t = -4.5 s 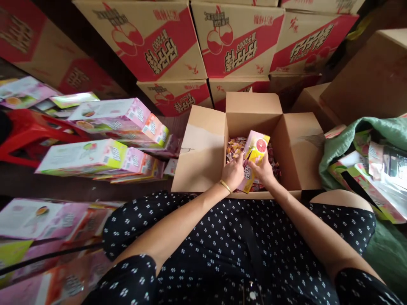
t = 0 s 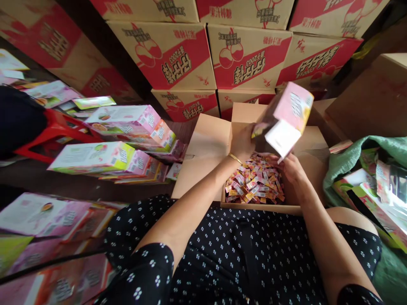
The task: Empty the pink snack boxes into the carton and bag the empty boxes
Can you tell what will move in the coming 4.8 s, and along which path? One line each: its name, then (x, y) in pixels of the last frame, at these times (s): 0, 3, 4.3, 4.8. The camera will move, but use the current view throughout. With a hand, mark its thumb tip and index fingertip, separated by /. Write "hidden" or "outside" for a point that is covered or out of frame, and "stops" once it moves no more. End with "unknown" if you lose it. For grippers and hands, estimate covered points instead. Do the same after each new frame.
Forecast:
green and pink snack box: (92, 158) (86, 158) (71, 151) (249, 165)
left hand: (252, 134)/(258, 127) (103, 155)/(108, 162) (96, 153)/(86, 151) (251, 176)/(256, 172)

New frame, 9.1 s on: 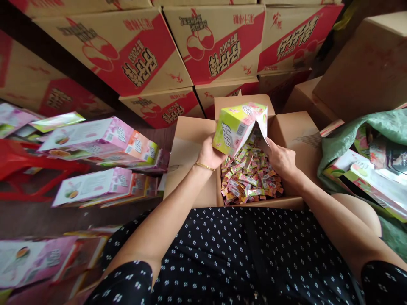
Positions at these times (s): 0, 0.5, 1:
green and pink snack box: (240, 127) (237, 113) (234, 130)
left hand: (220, 129)/(228, 128) (208, 121)/(219, 118) (212, 127)/(221, 125)
right hand: (270, 152)/(266, 140) (278, 143)/(273, 130) (278, 142)/(273, 133)

